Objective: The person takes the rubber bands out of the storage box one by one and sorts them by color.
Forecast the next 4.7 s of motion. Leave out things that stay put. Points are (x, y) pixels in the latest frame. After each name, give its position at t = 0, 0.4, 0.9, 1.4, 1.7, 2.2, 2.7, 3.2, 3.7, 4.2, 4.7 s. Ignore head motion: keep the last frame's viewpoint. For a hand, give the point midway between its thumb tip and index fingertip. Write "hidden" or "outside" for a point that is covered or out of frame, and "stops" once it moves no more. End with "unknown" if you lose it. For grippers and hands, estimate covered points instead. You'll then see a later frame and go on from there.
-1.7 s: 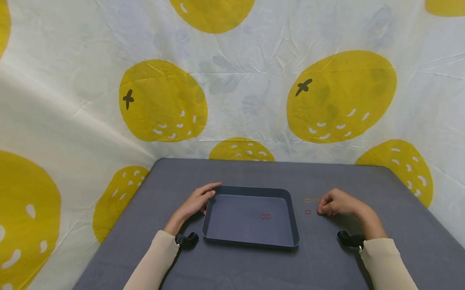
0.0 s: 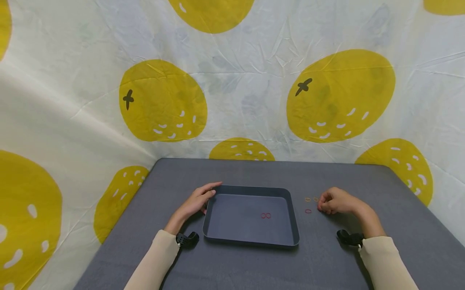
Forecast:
right hand: (327, 211) (327, 211) (322, 213) (322, 213) (322, 211) (319, 208) (317, 208) (315, 208) (314, 208) (311, 207) (306, 205)

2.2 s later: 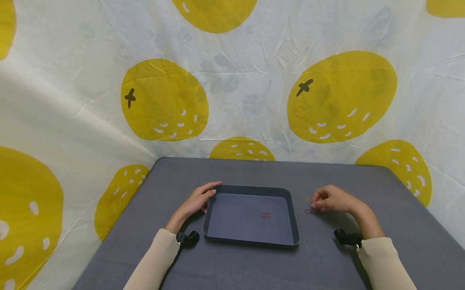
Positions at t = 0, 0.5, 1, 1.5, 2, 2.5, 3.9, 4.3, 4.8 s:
right hand: (319, 208) (317, 208) (315, 208) (314, 208) (311, 207) (306, 205) (264, 206) (268, 211) (268, 215)

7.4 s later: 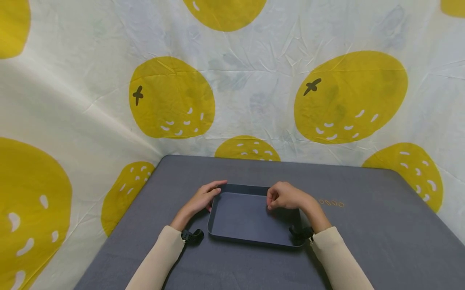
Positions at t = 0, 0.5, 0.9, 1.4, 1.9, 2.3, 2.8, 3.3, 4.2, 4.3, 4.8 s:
red rubber band: (270, 209) (272, 206) (275, 203) (286, 202) (301, 203) (314, 205) (327, 208) (330, 211) stops
right hand: (274, 208) (276, 206) (281, 202) (291, 202) (307, 204) (319, 207) (333, 209) (338, 213) (337, 210) (336, 209) (327, 207)

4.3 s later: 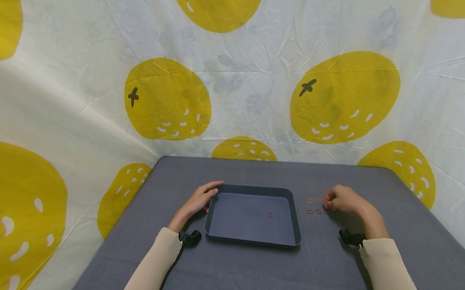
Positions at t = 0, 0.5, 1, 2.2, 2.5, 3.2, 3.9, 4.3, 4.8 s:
right hand: (332, 208) (323, 206) (318, 207) (310, 208) (309, 207) (306, 202) (291, 195) (275, 193) (272, 199)

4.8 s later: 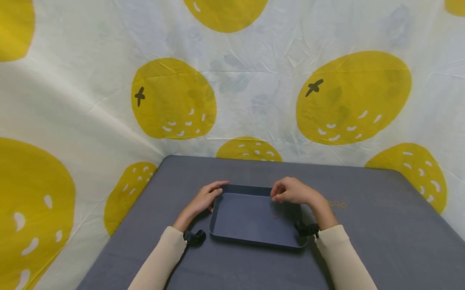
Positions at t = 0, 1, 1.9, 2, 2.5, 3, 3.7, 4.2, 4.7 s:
right hand: (277, 200) (275, 206) (273, 208) (273, 208) (277, 212) (279, 214) stops

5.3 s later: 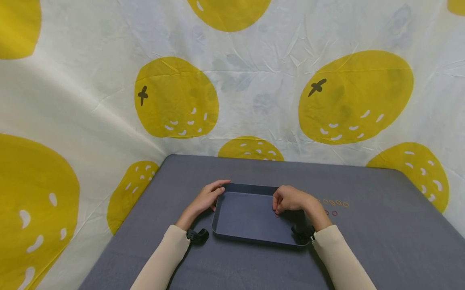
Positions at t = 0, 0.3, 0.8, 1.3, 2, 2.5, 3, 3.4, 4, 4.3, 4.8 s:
red rubber band: (277, 215) (277, 215) (277, 214) (277, 210) (280, 202) (293, 201) (308, 200) (324, 202) (341, 208) (343, 212) (344, 214)
right hand: (282, 213) (282, 213) (282, 214) (283, 210) (286, 202) (298, 200) (312, 201) (329, 205) (348, 211) (352, 214) (354, 217)

